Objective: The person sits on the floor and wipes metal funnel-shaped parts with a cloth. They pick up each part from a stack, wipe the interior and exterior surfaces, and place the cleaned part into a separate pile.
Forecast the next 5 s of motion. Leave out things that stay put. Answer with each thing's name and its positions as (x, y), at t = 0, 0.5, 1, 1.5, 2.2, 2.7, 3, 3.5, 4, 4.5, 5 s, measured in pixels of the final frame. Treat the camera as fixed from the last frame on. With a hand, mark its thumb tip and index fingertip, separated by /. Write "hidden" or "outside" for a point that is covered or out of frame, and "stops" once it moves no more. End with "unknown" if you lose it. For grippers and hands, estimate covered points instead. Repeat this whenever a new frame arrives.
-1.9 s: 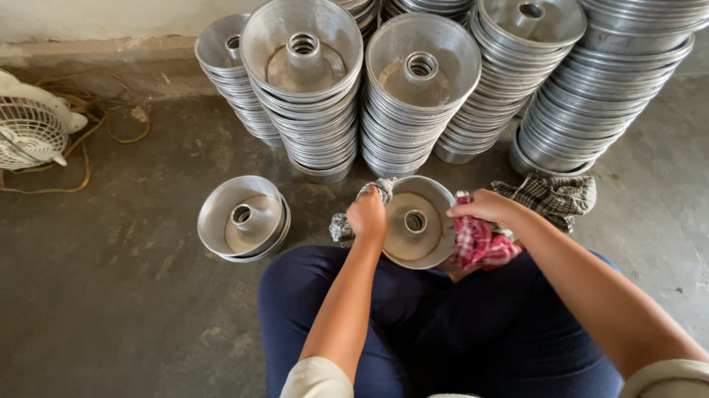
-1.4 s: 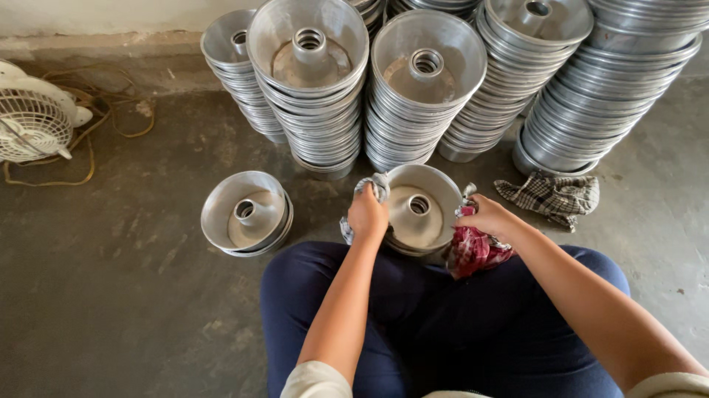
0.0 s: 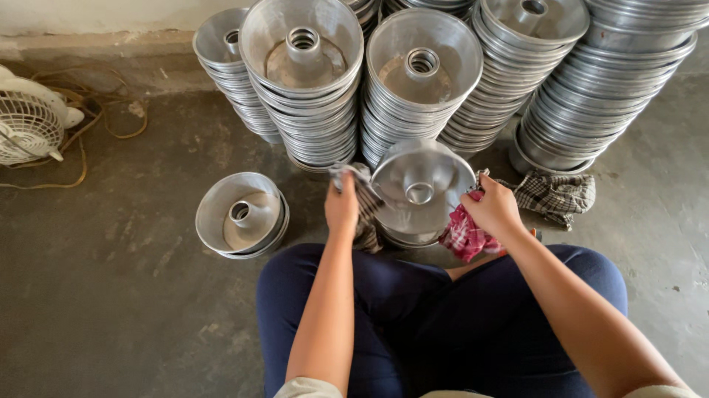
aluminium tube cake pan: (421, 190) (416, 195) (419, 195) (420, 188) (417, 175) (400, 198) (410, 201) (390, 176) (417, 188) (402, 178) (407, 180)
grey checkered cloth: (359, 201) (348, 205) (334, 186) (314, 184) (355, 203) (369, 203) (377, 208) (371, 196) (390, 208) (380, 200) (375, 205)
red and checkered cloth bunch: (469, 230) (475, 214) (478, 212) (475, 215) (455, 235) (428, 179) (440, 223) (420, 177) (443, 149) (420, 167) (417, 183)
left hand: (348, 171)/(337, 177) (312, 171)/(327, 169) (318, 172)/(332, 160) (291, 169)/(313, 151) (356, 177)/(371, 173) (383, 199)/(388, 188) (400, 211)/(396, 190) (381, 193)/(374, 182) (406, 209)/(401, 189) (393, 201)/(388, 187) (390, 197)/(391, 188)
right hand: (463, 197)/(477, 184) (457, 214)/(477, 207) (461, 213)/(481, 209) (466, 211)/(485, 202) (452, 193)/(459, 190) (415, 226)/(396, 203) (410, 189)/(410, 170) (421, 176)/(410, 177) (429, 152)/(417, 154) (414, 173)/(413, 168) (409, 188)/(406, 178)

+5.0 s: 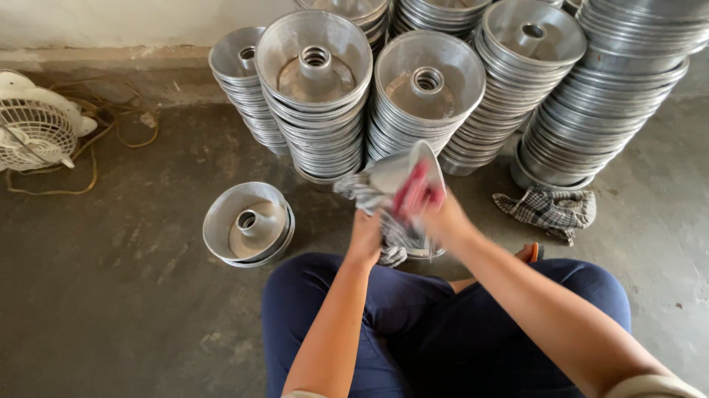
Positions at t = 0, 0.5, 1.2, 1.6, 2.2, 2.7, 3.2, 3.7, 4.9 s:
grey checkered cloth: (374, 214) (369, 209) (379, 216) (385, 212) (367, 211) (361, 210) (361, 206) (363, 205) (390, 211)
red and checkered cloth bunch: (417, 193) (411, 208) (413, 182) (421, 163) (401, 204) (394, 207) (397, 228) (402, 227) (424, 161)
left hand: (390, 207)/(391, 198) (384, 202)/(383, 192) (383, 200)/(383, 194) (394, 205)/(390, 196) (376, 199)/(378, 193) (370, 197)/(372, 192) (374, 197)/(376, 192) (375, 197)/(377, 191) (395, 201)/(393, 194)
right hand: (409, 199)/(406, 188) (402, 213)/(399, 205) (395, 202)/(397, 187) (402, 184)/(399, 179) (390, 221)/(391, 210) (387, 224)/(390, 206) (391, 238)/(392, 224) (391, 235)/(397, 227) (407, 176)/(405, 175)

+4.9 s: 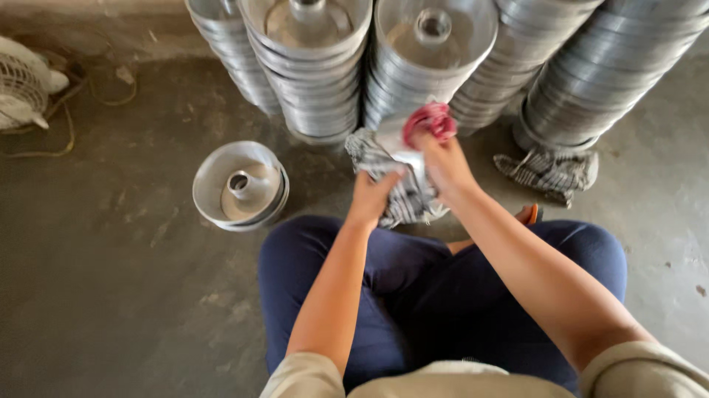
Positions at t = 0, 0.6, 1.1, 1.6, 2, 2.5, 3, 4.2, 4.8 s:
aluminium tube cake pan: (408, 155) (404, 152) (403, 155) (391, 149) (415, 138) (207, 161) (235, 187) stops
aluminium tube cake pan: (442, 182) (442, 182) (442, 182) (442, 182) (442, 182) (442, 182) (442, 182) (416, 191) (419, 190)
grey checkered cloth: (391, 180) (361, 172) (371, 179) (356, 183) (361, 182) (367, 172) (378, 209) (356, 186) (368, 161)
red and checkered cloth bunch: (429, 127) (405, 177) (412, 177) (483, 151) (475, 154) (277, 146) (326, 127) (448, 176) (461, 192)
left hand: (397, 170)/(395, 163) (380, 169)/(375, 162) (390, 176)/(385, 165) (348, 157)/(359, 152) (333, 146)/(358, 141) (355, 158)/(372, 152) (353, 160)/(362, 155) (366, 174)/(367, 177) (380, 166)/(367, 165)
right hand: (410, 144)/(408, 143) (390, 197)/(402, 181) (395, 194)/(404, 187) (470, 156)/(465, 148) (446, 158)/(449, 139) (263, 155)/(281, 154) (316, 125)/(324, 112) (450, 177)/(456, 168) (449, 182)/(470, 179)

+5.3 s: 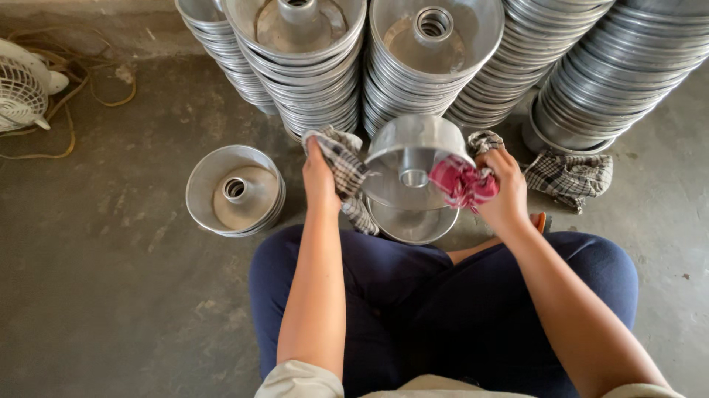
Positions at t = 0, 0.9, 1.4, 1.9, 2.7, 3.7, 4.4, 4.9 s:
aluminium tube cake pan: (417, 165) (405, 181) (416, 147) (406, 159) (394, 150) (421, 158) (421, 164) (419, 171)
grey checkered cloth: (346, 175) (327, 161) (364, 171) (379, 171) (366, 166) (382, 164) (381, 168) (380, 169)
red and checkered cloth bunch: (466, 178) (459, 199) (475, 172) (428, 190) (438, 175) (448, 166) (431, 177) (435, 176)
left hand: (308, 140)/(329, 141) (309, 141)/(325, 138) (365, 158)/(373, 150) (397, 183)/(389, 154) (398, 183)/(378, 156) (404, 178)/(395, 164) (396, 174)/(391, 160) (394, 174)/(390, 163)
right hand: (471, 181)/(478, 167) (457, 204)/(464, 190) (472, 159)/(496, 143) (418, 179)/(418, 173) (425, 156)/(413, 158) (405, 167)/(409, 163) (391, 214)/(393, 192) (385, 209)/(398, 195)

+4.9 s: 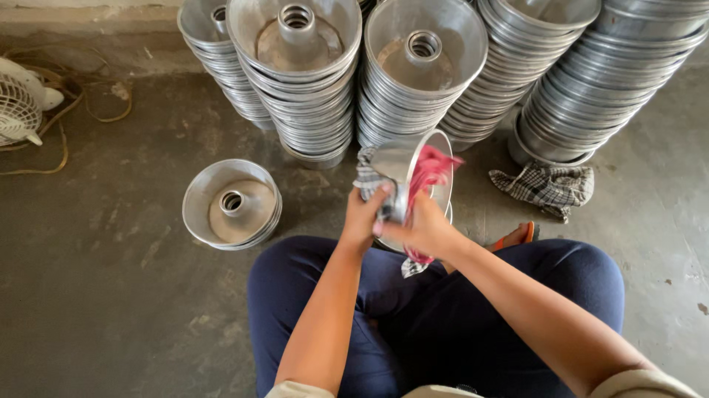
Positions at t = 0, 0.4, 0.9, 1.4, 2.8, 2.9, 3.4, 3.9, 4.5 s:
aluminium tube cake pan: (412, 184) (411, 185) (413, 189) (396, 178) (212, 190) (208, 193) (211, 188) (228, 199) (228, 199)
aluminium tube cake pan: (412, 227) (412, 227) (412, 227) (412, 227) (412, 227) (412, 227) (412, 227) (412, 227) (398, 211)
grey checkered cloth: (374, 181) (374, 188) (371, 192) (356, 181) (371, 186) (378, 181) (371, 189) (372, 210) (337, 191)
red and checkered cloth bunch: (428, 188) (435, 186) (435, 186) (435, 182) (286, 183) (294, 165) (288, 220) (307, 171) (454, 205)
left hand: (387, 186)/(384, 175) (396, 189)/(388, 177) (395, 192)/(385, 179) (365, 175)/(365, 167) (340, 173)/(354, 185) (340, 173)/(354, 185) (342, 174)/(350, 194) (345, 171)/(356, 178) (366, 197)/(350, 194)
right hand: (379, 220)/(392, 206) (392, 184)/(400, 183) (398, 178)/(400, 175) (438, 179)/(431, 165) (289, 154)/(289, 156) (304, 136)/(303, 137) (271, 204)/(272, 183) (326, 154)/(329, 129) (448, 198)/(453, 174)

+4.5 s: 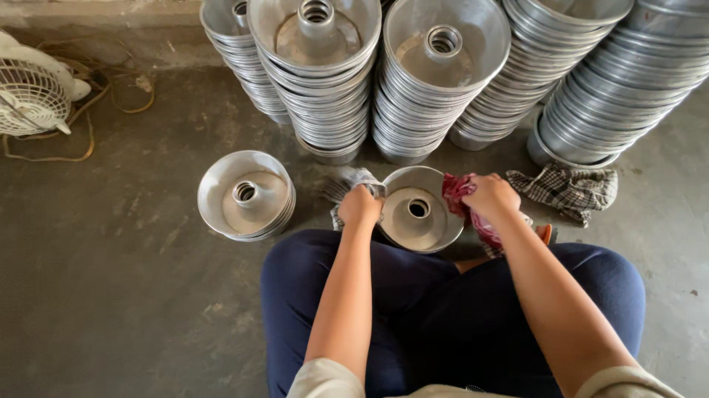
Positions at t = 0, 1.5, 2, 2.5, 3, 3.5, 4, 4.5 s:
aluminium tube cake pan: (420, 209) (427, 209) (427, 213) (422, 189) (417, 177) (412, 176) stops
grey checkered cloth: (352, 190) (367, 199) (365, 200) (366, 178) (355, 191) stops
red and checkered cloth bunch: (470, 206) (473, 213) (472, 198) (474, 219) (459, 201) (453, 195) stops
left hand: (382, 196)/(365, 193) (389, 200)/(383, 184) (390, 188)/(390, 182) (381, 177)/(370, 175) (354, 157)/(351, 175) (342, 161)/(350, 179) stops
right hand: (464, 198)/(469, 175) (474, 204)/(470, 180) (460, 190)/(457, 179) (465, 207)/(465, 195) (466, 204)/(470, 183) (451, 199)/(463, 190) stops

